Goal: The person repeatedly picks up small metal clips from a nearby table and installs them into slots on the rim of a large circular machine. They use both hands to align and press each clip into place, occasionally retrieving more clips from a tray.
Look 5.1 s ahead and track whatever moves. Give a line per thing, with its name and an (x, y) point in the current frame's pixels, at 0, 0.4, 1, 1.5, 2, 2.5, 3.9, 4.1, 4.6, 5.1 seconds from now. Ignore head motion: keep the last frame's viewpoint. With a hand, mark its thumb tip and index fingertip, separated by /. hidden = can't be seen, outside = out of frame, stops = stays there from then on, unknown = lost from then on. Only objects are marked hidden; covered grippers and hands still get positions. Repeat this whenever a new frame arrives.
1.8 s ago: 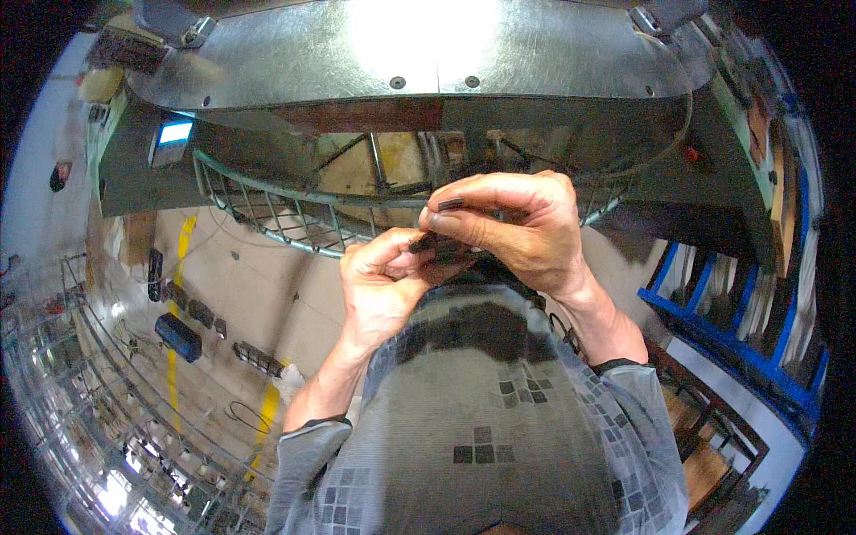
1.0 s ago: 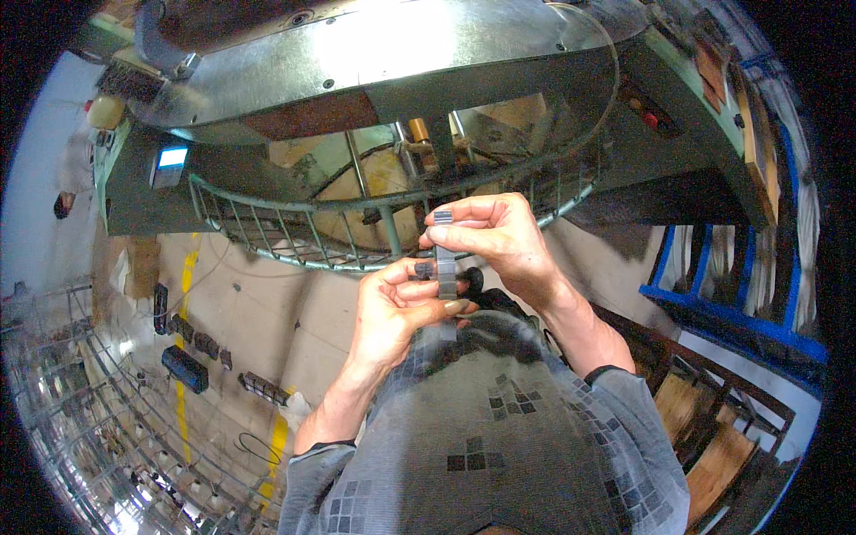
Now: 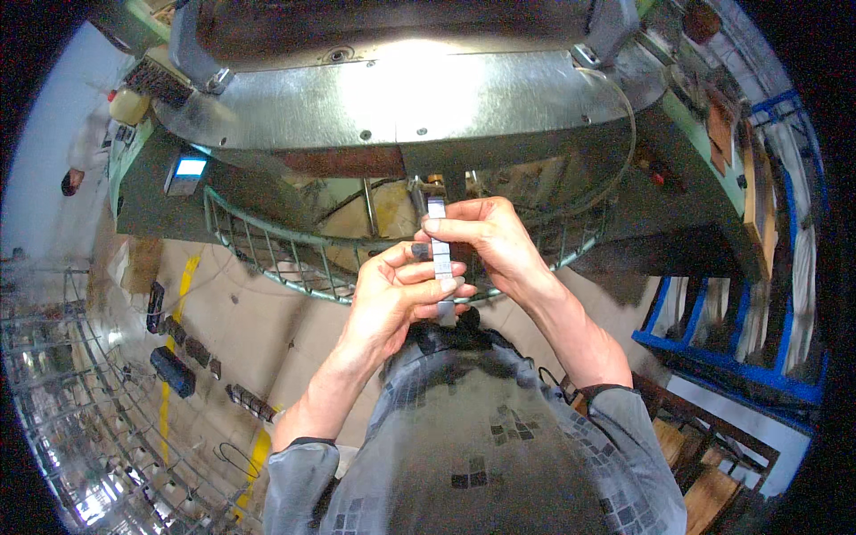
stack of thin metal clips: (441, 258) (427, 223) (436, 261) (457, 302) (449, 311) (436, 322) (445, 81) (445, 79) stops
left hand: (450, 281)/(438, 247) (439, 250)/(435, 227) (450, 304)/(448, 274) (467, 334)/(461, 298) (455, 331)/(446, 299) (429, 330)/(420, 297) (448, 168)/(478, 114) (448, 176)/(479, 120) (446, 177)/(472, 121) (447, 177)/(470, 121)
right hand: (433, 224)/(427, 227) (427, 194)/(423, 192) (428, 232)/(425, 223) (446, 263)/(438, 252) (478, 252)/(445, 251) (479, 263)/(451, 268) (490, 143)/(484, 131) (498, 138)/(497, 127) (484, 151)/(484, 133) (491, 149)/(492, 133)

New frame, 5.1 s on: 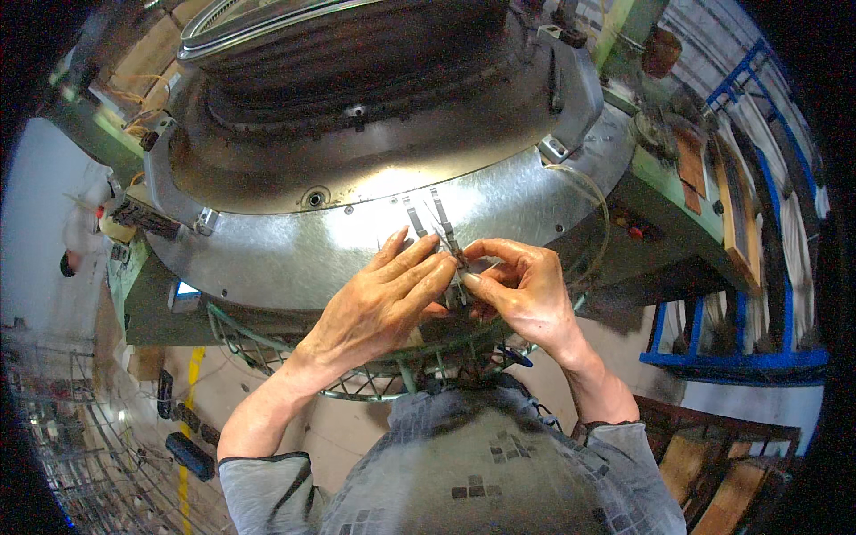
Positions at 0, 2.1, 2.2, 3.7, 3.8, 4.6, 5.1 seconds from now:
stack of thin metal clips: (420, 229) (425, 249) stops
small bunch of thin metal clips: hidden (414, 93) (414, 92) (400, 73) (403, 75) (416, 55) (416, 54)
left hand: (436, 313)/(450, 263) (397, 72)/(377, 59) (397, 69)/(377, 58) (393, 75)/(396, 65) (395, 74)/(399, 65) (401, 109)/(413, 71) (402, 110)/(412, 73)
right hand: (472, 278)/(471, 257) (437, 142)/(431, 130) (436, 139)/(431, 126) (414, 107)/(414, 116) (411, 107)/(415, 119) (432, 89)/(429, 91) (435, 90)/(428, 90)

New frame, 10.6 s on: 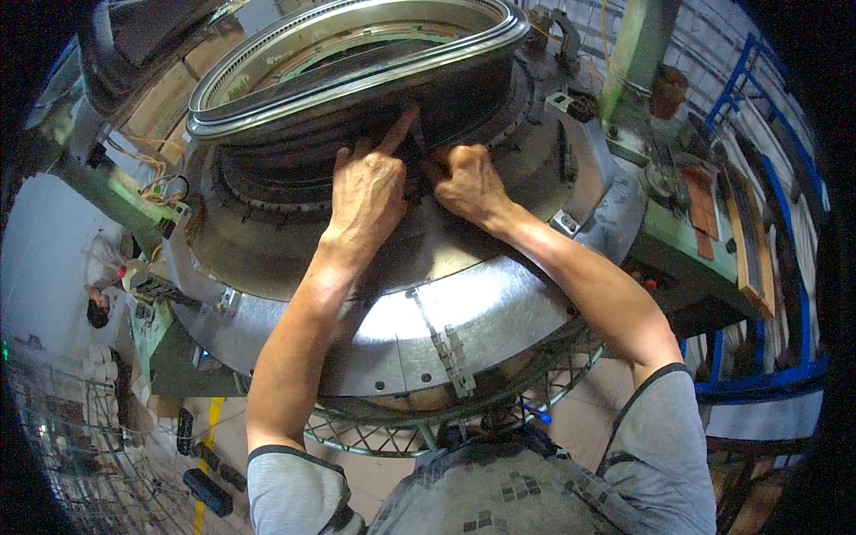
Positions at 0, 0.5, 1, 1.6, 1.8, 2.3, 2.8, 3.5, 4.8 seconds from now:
small bunch of thin metal clips: (419, 135) (416, 120) (419, 114) (413, 112) (412, 113) hidden hidden hidden hidden
small bunch of thin metal clips: (455, 344) (455, 344) (455, 344) (455, 344) (455, 344) (455, 344) (451, 348) (434, 216) (424, 165)
left hand: (389, 182)/(405, 133) (396, 167)/(392, 120) (392, 169)/(405, 100) (379, 162)/(405, 104) (374, 162)/(404, 105) (416, 193)/(431, 175) (416, 370)/(433, 347) (417, 187)/(399, 160) (429, 162)/(412, 155)
right hand: (442, 176)/(452, 177) (411, 133)/(419, 132) (416, 126)/(442, 118) (418, 118)/(406, 117) (423, 115)/(408, 111) (494, 254)/(495, 249) (467, 378)/(474, 359) (473, 253)/(470, 229) (456, 204)/(460, 196)

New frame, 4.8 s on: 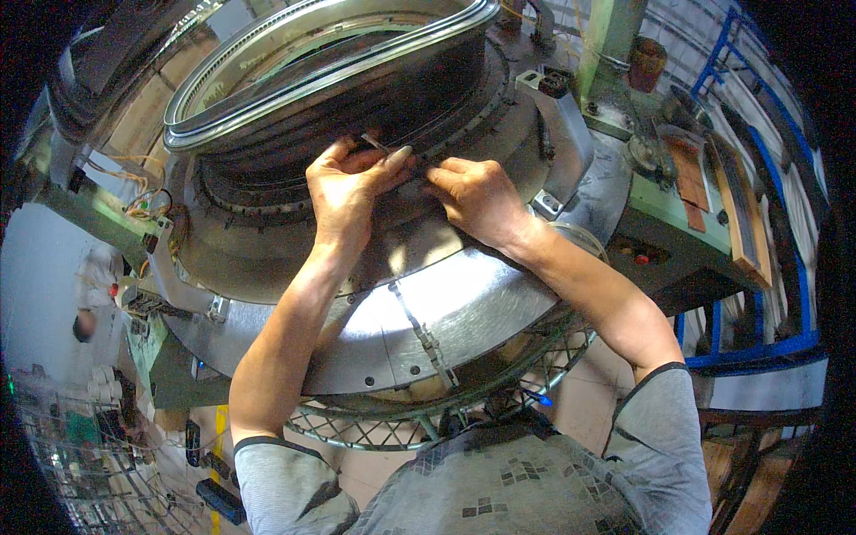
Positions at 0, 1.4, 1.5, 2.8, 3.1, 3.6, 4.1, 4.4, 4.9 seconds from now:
small bunch of thin metal clips: (397, 155) (396, 129) (396, 130) (411, 115) stops
left hand: (401, 153)/(385, 147) (401, 137)/(389, 125) (400, 137)/(389, 126) (396, 163)/(403, 133) (396, 166)/(404, 128) (397, 165)/(404, 133) stops
right hand: (434, 192)/(437, 184) (415, 165)/(417, 171) (415, 166)/(414, 170) (426, 146)/(427, 147) stops

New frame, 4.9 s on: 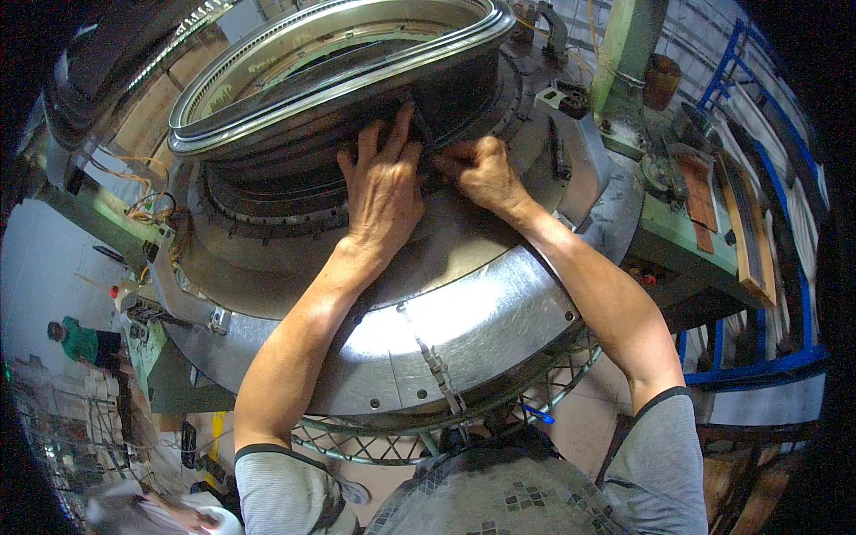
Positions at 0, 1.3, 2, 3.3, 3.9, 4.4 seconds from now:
small bunch of thin metal clips: (421, 126) (423, 127) (424, 127) (411, 117) (406, 112) (396, 118)
left hand: (403, 180)/(412, 152) (403, 177)/(411, 152) (404, 177)/(409, 154) (385, 166)/(400, 90) (375, 163)/(392, 120) (378, 167)/(388, 149)
right hand: (437, 160)/(436, 158) (447, 164)/(442, 159) (441, 158)/(440, 158) (409, 134)/(436, 125) (411, 110)/(402, 111) (425, 112)/(410, 108)

